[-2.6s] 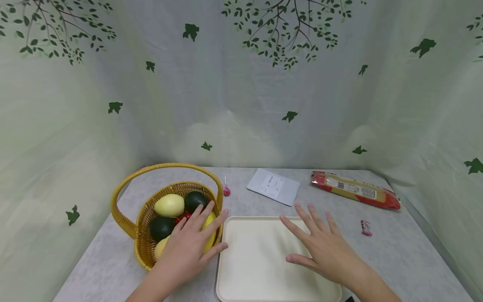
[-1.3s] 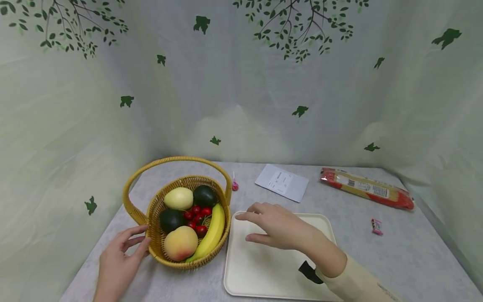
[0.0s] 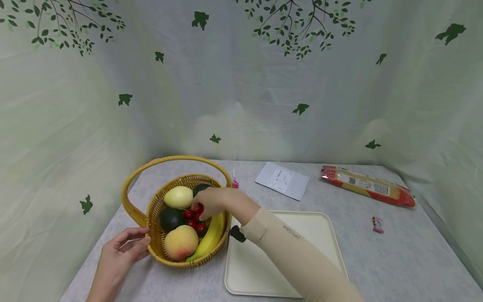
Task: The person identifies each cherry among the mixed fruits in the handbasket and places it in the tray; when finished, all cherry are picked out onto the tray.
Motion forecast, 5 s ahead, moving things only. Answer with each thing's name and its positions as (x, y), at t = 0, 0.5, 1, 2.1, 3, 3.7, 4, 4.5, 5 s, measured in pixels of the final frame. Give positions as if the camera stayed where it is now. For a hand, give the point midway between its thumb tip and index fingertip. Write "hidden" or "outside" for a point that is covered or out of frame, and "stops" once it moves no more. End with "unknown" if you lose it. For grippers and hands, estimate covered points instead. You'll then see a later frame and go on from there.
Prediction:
red cherry: (198, 209) hidden hidden hidden (202, 204) (235, 210) (244, 214) (247, 220) (245, 221)
right hand: (190, 215) (189, 215) (190, 220) (190, 220) (194, 207) (226, 213) (237, 217) (239, 221) (238, 224)

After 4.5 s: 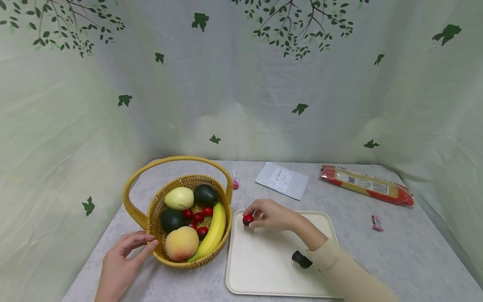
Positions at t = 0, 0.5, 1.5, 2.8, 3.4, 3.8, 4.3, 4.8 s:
right hand: (240, 221) (238, 224) (235, 217) (188, 214) (189, 219) (192, 224) (198, 222) (199, 220)

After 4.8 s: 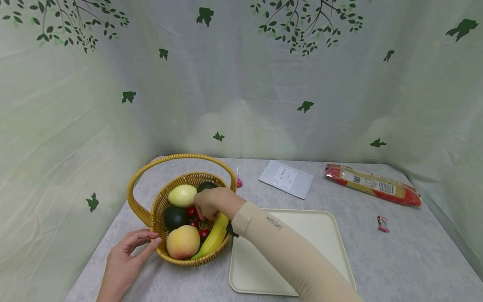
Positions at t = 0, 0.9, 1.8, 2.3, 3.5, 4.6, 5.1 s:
red cherry: hidden hidden (211, 215) (241, 210) (265, 219) (264, 220) (264, 225)
right hand: (203, 218) (190, 213) (201, 222) (231, 215) (256, 222) (254, 216) (217, 214)

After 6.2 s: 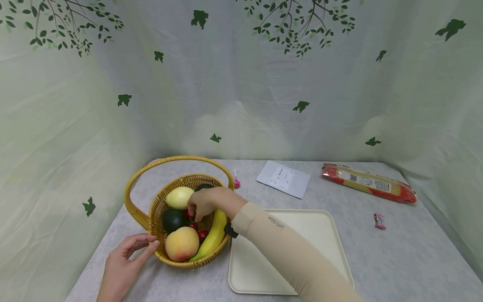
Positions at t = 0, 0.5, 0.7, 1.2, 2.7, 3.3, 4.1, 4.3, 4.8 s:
red cherry: hidden hidden hidden hidden (197, 217) (202, 213) (244, 209) (254, 210) (276, 211)
right hand: (188, 219) (190, 223) (191, 224) (193, 227) (190, 221) (194, 218) (235, 214) (245, 213) (267, 214)

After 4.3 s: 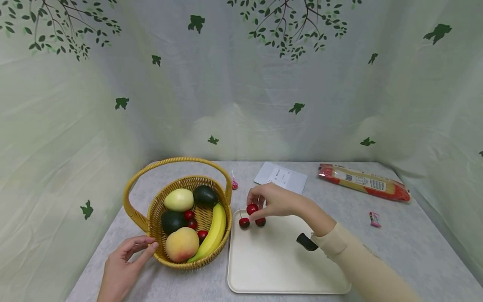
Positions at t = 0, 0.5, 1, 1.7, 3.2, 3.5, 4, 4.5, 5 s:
red cherry: (252, 210) (274, 211) (277, 219) (277, 220) hidden hidden (277, 221) stops
right hand: (243, 214) (264, 215) (268, 222) (268, 223) (197, 222) (187, 220) (184, 225) stops

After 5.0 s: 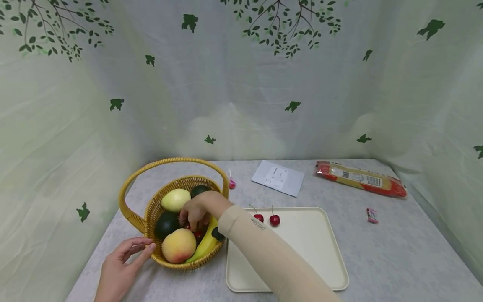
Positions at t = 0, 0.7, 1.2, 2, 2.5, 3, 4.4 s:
red cherry: hidden hidden hidden (194, 212) (204, 208) (233, 210) (291, 218)
right hand: (180, 229) (183, 226) (183, 226) (187, 216) (195, 213) (223, 216) (279, 224)

